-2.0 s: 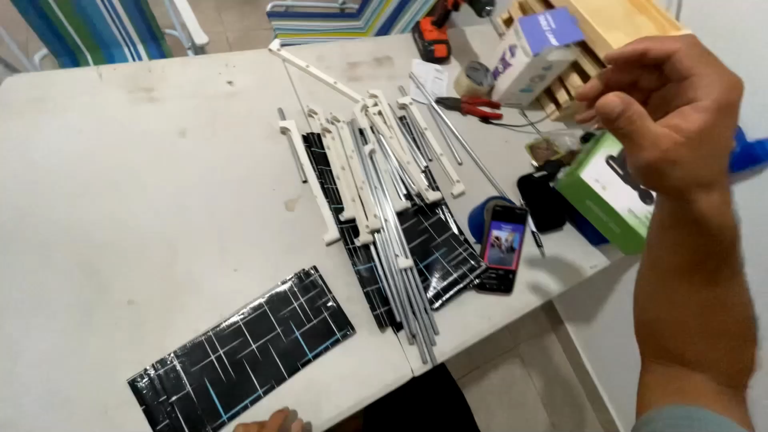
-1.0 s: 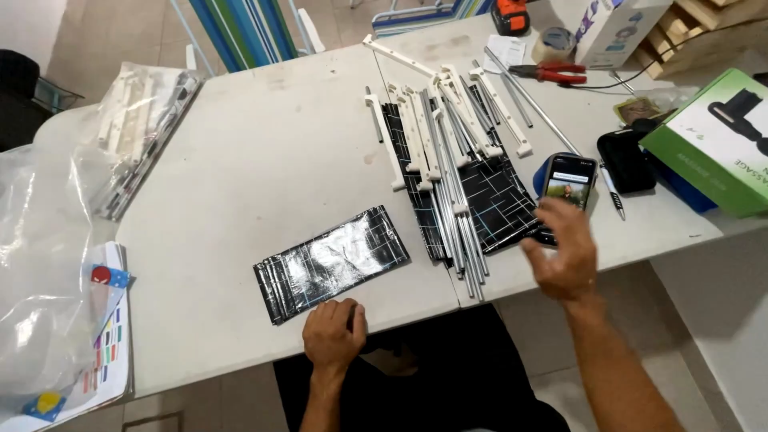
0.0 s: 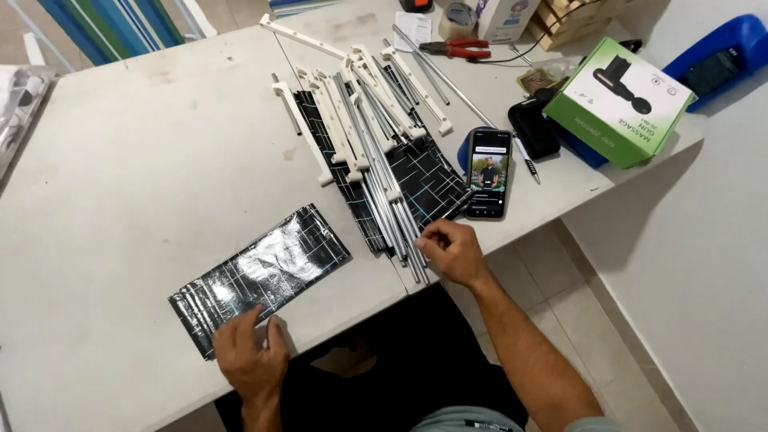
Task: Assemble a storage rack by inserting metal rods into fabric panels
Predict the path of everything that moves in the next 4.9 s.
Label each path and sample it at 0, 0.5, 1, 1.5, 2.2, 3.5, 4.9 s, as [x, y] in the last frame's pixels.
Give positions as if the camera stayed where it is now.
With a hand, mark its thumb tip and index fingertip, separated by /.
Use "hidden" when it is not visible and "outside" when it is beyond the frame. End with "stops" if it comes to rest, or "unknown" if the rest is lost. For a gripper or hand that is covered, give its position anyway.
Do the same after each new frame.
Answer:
short metal rod: hidden hidden hidden hidden hidden [388, 131] [352, 280]
left hand: [272, 318]/[259, 309] [280, 315]/[266, 306] [281, 315]/[270, 307] [279, 318]/[271, 309] [278, 317]/[272, 310] [280, 314]/[271, 309] [322, 268]/[324, 263]
right hand: [418, 240]/[422, 244] [478, 178]/[500, 147] [350, 195]/[344, 168] [278, 153]/[281, 123] [281, 142]/[302, 138] [386, 131]/[376, 126] [353, 303]/[360, 301]

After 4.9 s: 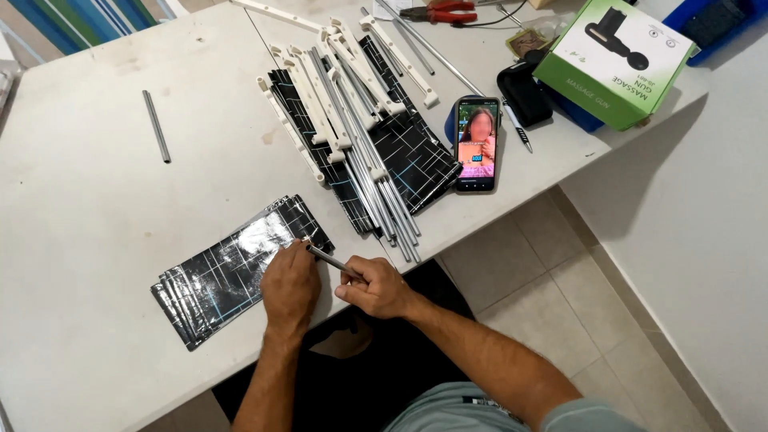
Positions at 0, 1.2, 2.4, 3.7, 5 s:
short metal rod: [336, 264] [365, 365] [379, 292] [381, 294] [388, 296]
black patterned fabric panel with grey back: [240, 271] [286, 359] [352, 339] [352, 344] [370, 340]
right hand: [337, 288]/[345, 285] [325, 370]/[364, 356] [413, 280]/[402, 267] [406, 275]/[399, 265] [415, 280]/[410, 266]

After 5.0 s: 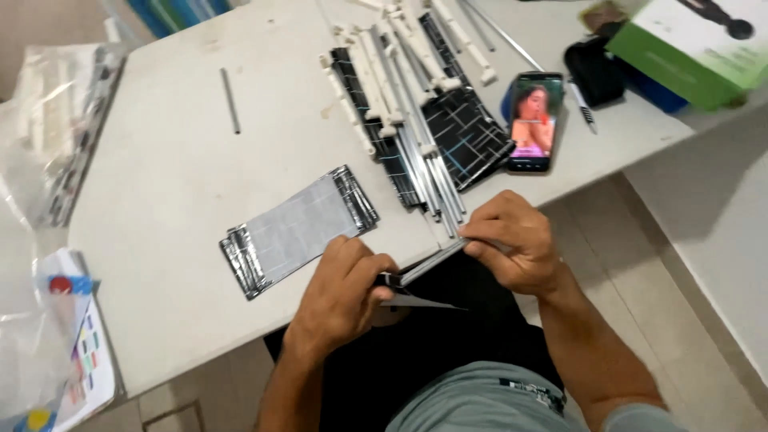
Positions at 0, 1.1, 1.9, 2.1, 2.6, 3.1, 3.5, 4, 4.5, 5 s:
short metal rod: [434, 260] [398, 260] [388, 250] [380, 244] [372, 254] [368, 262] [354, 252] [341, 245] [337, 229] [205, 222]
black patterned fabric panel with grey back: [414, 298] [374, 283] [353, 284] [346, 284] [363, 281] [370, 286] [356, 274] [364, 246] [332, 262] [287, 231]
left hand: [393, 297]/[396, 265] [356, 254]/[349, 262] [338, 268]/[354, 240] [336, 262]/[308, 262] [350, 269]/[316, 276] [348, 270]/[350, 258] [334, 263]/[328, 253] [334, 258]/[331, 261] [304, 252]/[295, 240] [189, 262]/[193, 255]
right hand: [463, 247]/[458, 234] [405, 257]/[398, 249] [398, 248]/[406, 247] [408, 241]/[412, 245] [394, 252]/[401, 253] [381, 259]/[377, 245] [382, 244]/[373, 240] [393, 215]/[397, 229] [378, 223]/[394, 188] [377, 229]/[373, 221]

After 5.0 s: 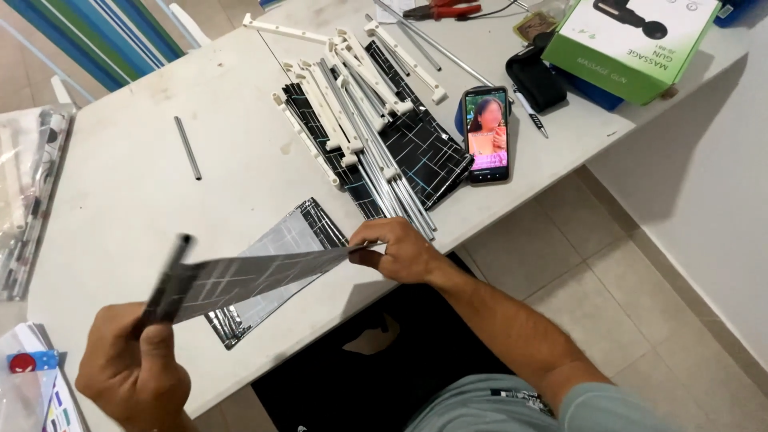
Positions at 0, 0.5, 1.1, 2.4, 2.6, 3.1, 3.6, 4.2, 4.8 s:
short metal rod: [187, 148] [187, 148] [192, 145] [374, 261] [375, 262] [370, 263] [344, 232] [349, 219] [345, 218]
short metal rod: [166, 286] [192, 303] hidden [201, 314] [200, 346] [230, 332] [224, 331] stops
black patterned fabric panel with grey back: [258, 276] [264, 307] [279, 285] [252, 311] [250, 328] [258, 281] stops
left hand: [157, 327]/[162, 318] [196, 329]/[187, 329] [198, 165]/[179, 163] [322, 295]/[341, 277] [330, 283]/[327, 283] [294, 218]/[298, 211] [293, 210]/[295, 216] [316, 216]/[312, 219] [316, 216]/[314, 220]
right hand: [351, 258]/[346, 250] [334, 264]/[334, 252] [338, 266]/[339, 261] [360, 257]/[364, 273] [360, 253]/[366, 274] [357, 253]/[363, 271] [356, 237]/[353, 225] [358, 218]/[360, 217] [354, 214]/[354, 218]

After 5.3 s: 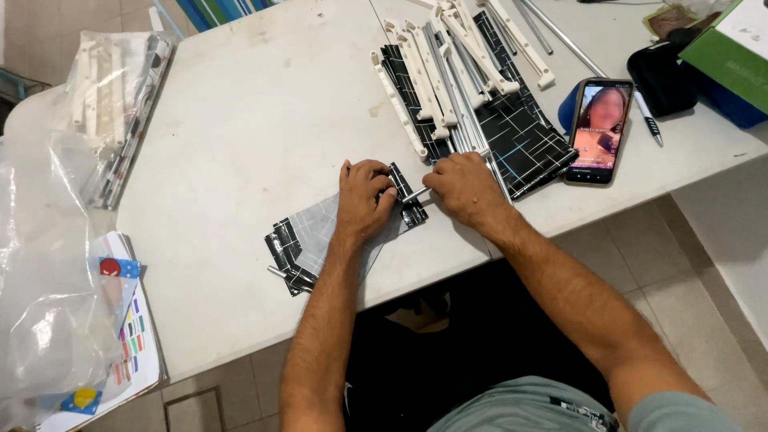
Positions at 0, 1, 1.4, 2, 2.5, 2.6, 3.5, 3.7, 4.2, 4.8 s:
short metal rod: [428, 190] [418, 198] [410, 183] [355, 188] [369, 159] [359, 148] [169, 217] stops
short metal rod: [293, 280] [311, 277] [324, 275] [331, 275] [334, 275] [334, 266] [228, 317] stops
black patterned fabric panel with grey back: [324, 240] [353, 244] [349, 235] [369, 242] [359, 221] [351, 211] [202, 262] stops
black patterned fabric panel with grey back: [314, 220] [314, 220] [314, 220] [314, 220] [314, 220] [314, 220] [314, 220] [352, 223] [349, 218] [345, 225]
stack of black and grey fabric panels: [295, 234] [295, 234] [295, 234] [295, 234] [295, 234] [295, 234] [295, 234] [357, 223] [368, 217] [360, 209]
left hand: [397, 189]/[391, 192] [393, 195]/[395, 193] [382, 188]/[381, 182] [404, 197]/[403, 189] [328, 287]/[348, 274] [327, 282]/[347, 269] [291, 285]/[289, 273] [355, 267]/[344, 244] [363, 269]/[332, 243] [356, 267]/[334, 252]
right hand: [431, 183]/[430, 190] [429, 202]/[434, 198] [442, 194]/[447, 187] [425, 202]/[404, 171] [403, 171]/[398, 170] [394, 160]/[388, 159] [397, 265]/[396, 249] [419, 259]/[417, 246] [511, 246]/[514, 232] [512, 198]/[513, 185]

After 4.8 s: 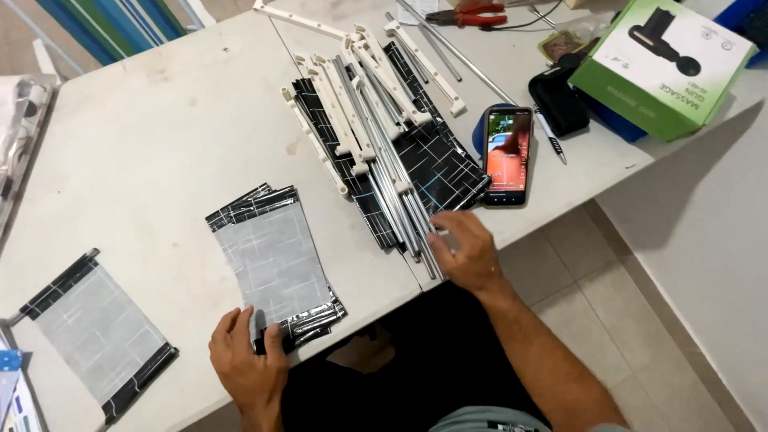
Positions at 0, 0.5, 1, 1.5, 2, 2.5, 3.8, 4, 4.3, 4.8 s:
black patterned fabric panel with grey back: [275, 266] [266, 259] [267, 259] [275, 263] [270, 281] [258, 278] [281, 270] [275, 270] [288, 269] [287, 270]
stack of black and grey fabric panels: [271, 264] [254, 268] stops
short metal rod: hidden hidden hidden [400, 108] [392, 288] [377, 305] [315, 323] stops
short metal rod: hidden hidden hidden [405, 103] [389, 289] [373, 301] [301, 284] [358, 243] [367, 218] [317, 178]
left hand: [275, 325]/[251, 310] [275, 321]/[255, 315] [274, 323]/[255, 315] [281, 322]/[262, 314] [330, 327]/[326, 311] [325, 320]/[314, 307] [325, 328]/[319, 320] [318, 298]/[305, 292] [279, 206]/[276, 191] [279, 210]/[281, 194]
right hand: [427, 233]/[428, 219] [380, 127]/[384, 124] [398, 90]/[403, 89] [398, 114]/[397, 125] [414, 305]/[402, 290] [392, 317]/[397, 304] [315, 304]/[316, 292] [370, 264]/[363, 265] [389, 233]/[383, 223] [333, 162]/[325, 165]

